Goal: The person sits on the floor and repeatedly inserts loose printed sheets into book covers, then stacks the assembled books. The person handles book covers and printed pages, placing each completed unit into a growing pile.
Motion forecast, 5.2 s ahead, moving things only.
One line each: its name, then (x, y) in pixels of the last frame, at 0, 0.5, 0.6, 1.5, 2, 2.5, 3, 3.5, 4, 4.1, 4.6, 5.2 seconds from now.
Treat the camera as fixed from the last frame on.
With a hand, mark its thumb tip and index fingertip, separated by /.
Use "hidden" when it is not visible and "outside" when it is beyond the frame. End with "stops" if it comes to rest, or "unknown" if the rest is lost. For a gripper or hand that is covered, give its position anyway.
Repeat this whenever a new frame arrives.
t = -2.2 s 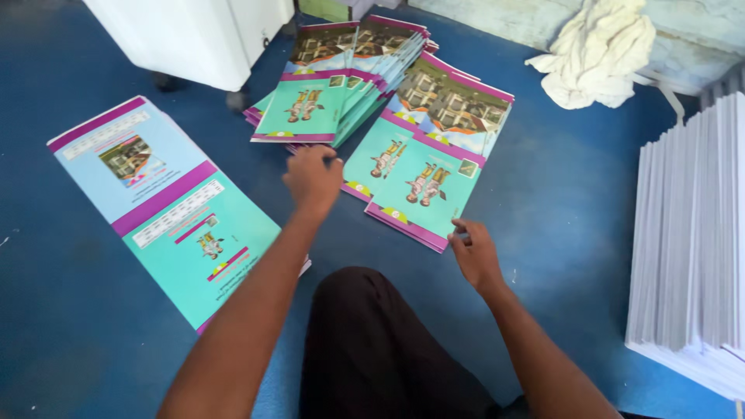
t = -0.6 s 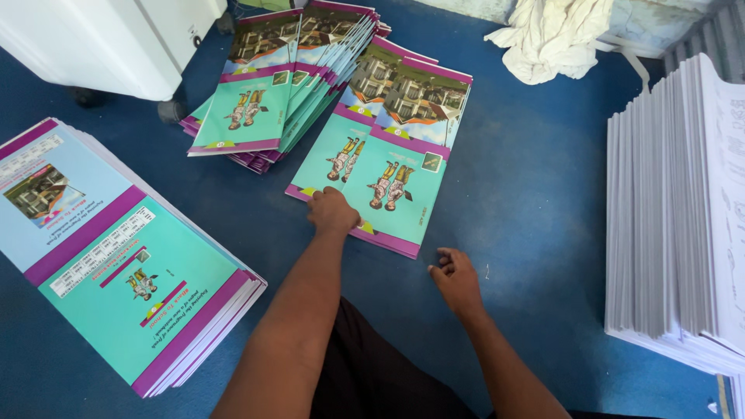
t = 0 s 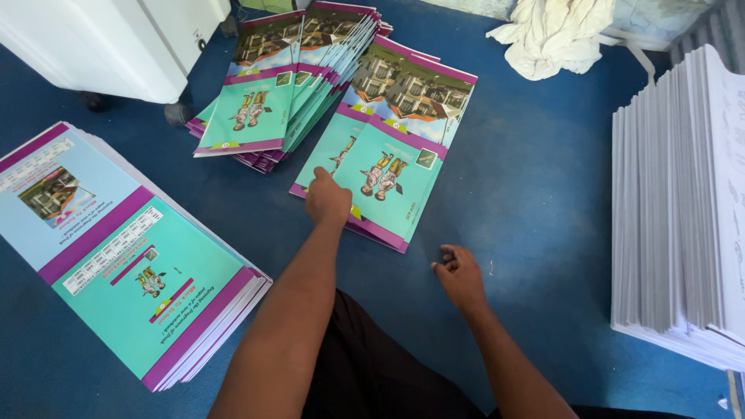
teal and purple book cover: (403, 151) (421, 133) (429, 133) (488, 141) (487, 156) (479, 179) (471, 189) (487, 191) (496, 193) stops
folded printed sheets: (731, 192) (731, 192) (731, 192) (731, 192) (731, 192) (731, 192) (731, 192) (731, 192) (731, 192) (731, 192) outside (744, 208)
left hand: (340, 190)/(324, 177) (365, 181)/(353, 167) (374, 182)/(363, 169) (475, 231)/(469, 211) (447, 215)/(455, 216) (400, 206)/(403, 198) (374, 213)/(376, 196) (403, 209)/(409, 193) stops
right hand: (435, 265)/(443, 248) (430, 264)/(444, 244) (427, 263)/(444, 244) (473, 200)/(473, 192) (492, 217)/(485, 207) (533, 252)/(534, 242) (527, 280)/(543, 265) (533, 261)/(549, 240) (669, 226)/(691, 203) (682, 230)/(708, 212) (721, 251)/(738, 240) (703, 238)/(710, 238)

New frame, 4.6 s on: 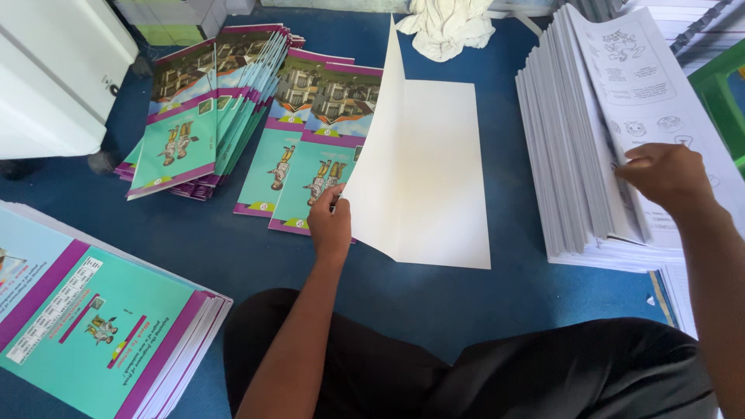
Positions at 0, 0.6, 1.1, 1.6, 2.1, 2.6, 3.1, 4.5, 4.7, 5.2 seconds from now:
teal and purple book cover: (416, 165) (415, 166) (415, 166) (415, 167) (415, 166) (414, 168) (402, 173) (437, 165) stops
folded printed sheets: (646, 122) (627, 131) (634, 135) (615, 137) (611, 133) (549, 117) (450, 165) (451, 281) stops
left hand: (343, 202)/(346, 185) (344, 201)/(347, 185) (343, 201)/(346, 186) (343, 201)/(347, 185) (343, 202)/(347, 185) (353, 201)/(358, 184) (369, 218)/(383, 198) (394, 247)/(393, 235) (396, 247)/(396, 236) (400, 241)/(393, 240)
right hand: (621, 172)/(634, 159) (601, 165)/(609, 163) (627, 182)/(687, 198) (616, 187)/(656, 198) (645, 177)/(647, 191) (580, 154)/(579, 143) (477, 195)/(477, 184) (463, 206)/(465, 192) stops

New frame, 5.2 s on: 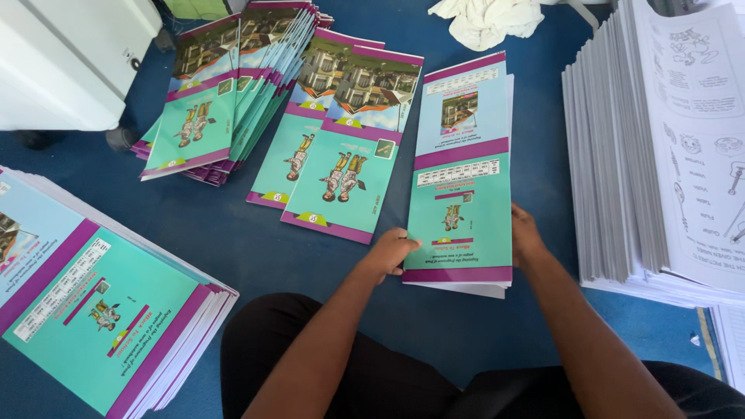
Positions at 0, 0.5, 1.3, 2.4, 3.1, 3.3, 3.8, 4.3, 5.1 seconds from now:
teal and purple book cover: (462, 163) (462, 164) (461, 182) (470, 127) (498, 118) (501, 124) (491, 108) (337, 15) outside
left hand: (421, 242)/(413, 239) (413, 239)/(404, 215) (417, 246)/(415, 216) (425, 129)/(427, 124) (448, 131)/(449, 114) (453, 146)/(451, 128) (444, 127)/(446, 121) (293, 39)/(293, 25) outside
right hand: (495, 206)/(493, 200) (491, 209)/(490, 204) (485, 213)/(483, 215) (497, 187)/(503, 167) (522, 157)/(545, 130) (518, 170)/(543, 132) (515, 153)/(525, 131) (421, 159)/(416, 134) (214, 197)/(190, 162)

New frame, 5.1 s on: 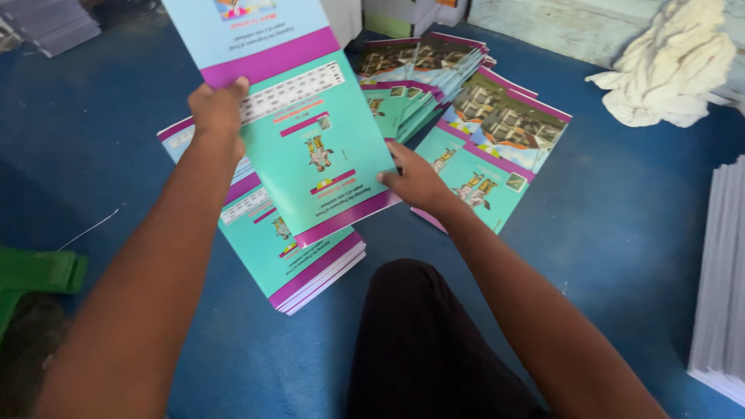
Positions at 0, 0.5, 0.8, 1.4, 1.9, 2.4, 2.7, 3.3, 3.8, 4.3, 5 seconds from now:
teal and purple book cover: (275, 68) (236, 149) (244, 176) (249, 190) (250, 193) (249, 191) (255, 192) stops
teal and purple book cover: (498, 165) (498, 165) (498, 165) (498, 165) (498, 165) (498, 165) (498, 165) (498, 165) (501, 167) (498, 168) (528, 163)
left hand: (244, 75)/(242, 72) (216, 156)/(201, 160) (227, 179)/(212, 184) (235, 198)/(199, 203) (235, 201)/(210, 207) (233, 199)/(204, 205) (236, 179)/(203, 164) (395, 153)/(392, 139) (439, 201)/(424, 183) (437, 207)/(420, 201) (489, 203)/(485, 202)
right hand: (380, 178)/(373, 146) (341, 219)/(338, 198) (342, 234)/(342, 219) (343, 240)/(343, 221) (342, 242)/(345, 221) (338, 240)/(341, 218) (344, 208)/(352, 188) (467, 222)/(478, 209) (474, 262)/(486, 241) (476, 267)/(486, 244) (500, 267)/(518, 244)

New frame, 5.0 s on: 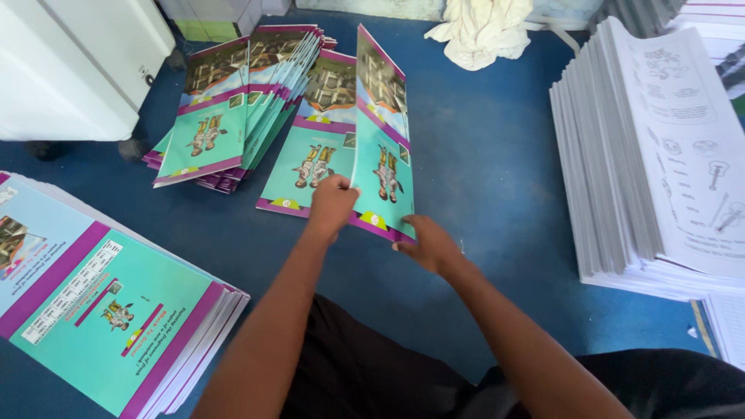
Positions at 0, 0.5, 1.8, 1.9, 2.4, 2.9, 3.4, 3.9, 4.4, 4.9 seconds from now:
teal and purple book cover: (382, 137) (410, 147) (431, 164) (433, 165) (436, 171) (431, 173) (435, 177) stops
folded printed sheets: (684, 140) (684, 140) (684, 140) (684, 140) (684, 140) (684, 140) (684, 140) (684, 140) (692, 144) (666, 149)
left hand: (359, 190)/(355, 191) (408, 202)/(402, 205) (413, 197)/(417, 207) (408, 194)/(410, 205) (373, 192)/(367, 198) (354, 196)/(353, 198) (383, 188)/(380, 184) (387, 186)/(384, 181) stops
right hand: (394, 248)/(404, 219) (431, 248)/(440, 221) (446, 244)/(445, 249) (456, 241)/(450, 245) (478, 257)/(472, 263) (467, 267)/(484, 302) (485, 231)/(500, 243) (629, 188)/(656, 167) (648, 197)/(662, 190) (645, 193)/(664, 202)

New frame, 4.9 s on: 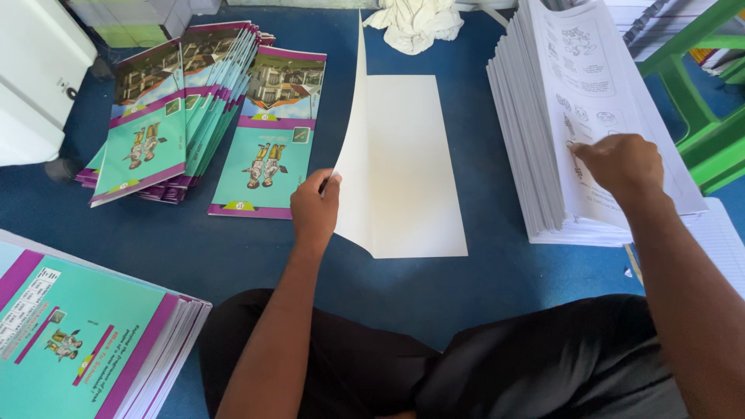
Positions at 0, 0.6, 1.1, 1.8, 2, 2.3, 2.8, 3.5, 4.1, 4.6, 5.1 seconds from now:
teal and purple book cover: (387, 162) (388, 161) (388, 161) (388, 162) (388, 163) (388, 163) (389, 166) (373, 167) (374, 152) (384, 139) (406, 154)
folded printed sheets: (588, 111) (575, 119) (575, 119) (566, 123) (567, 124) (570, 121) (563, 105) (423, 146) (412, 160) (420, 167) (427, 262)
left hand: (337, 177)/(336, 174) (340, 177)/(339, 174) (340, 178)/(339, 174) (341, 178)/(341, 175) (342, 178)/(341, 174) (341, 179)/(341, 175) (346, 178)/(344, 170) (363, 181)/(360, 173) (370, 184)/(368, 174) (383, 180)/(390, 179) (366, 221)/(361, 214)
right hand: (574, 153)/(591, 159) (579, 164)/(614, 179) (598, 165)/(623, 177) (592, 182)/(625, 201) (592, 193)/(630, 207) (607, 184)/(619, 197) (604, 166)/(601, 161) (461, 190)/(458, 184) (437, 206)/(432, 198) (438, 208)/(432, 200) (442, 214)/(441, 204)

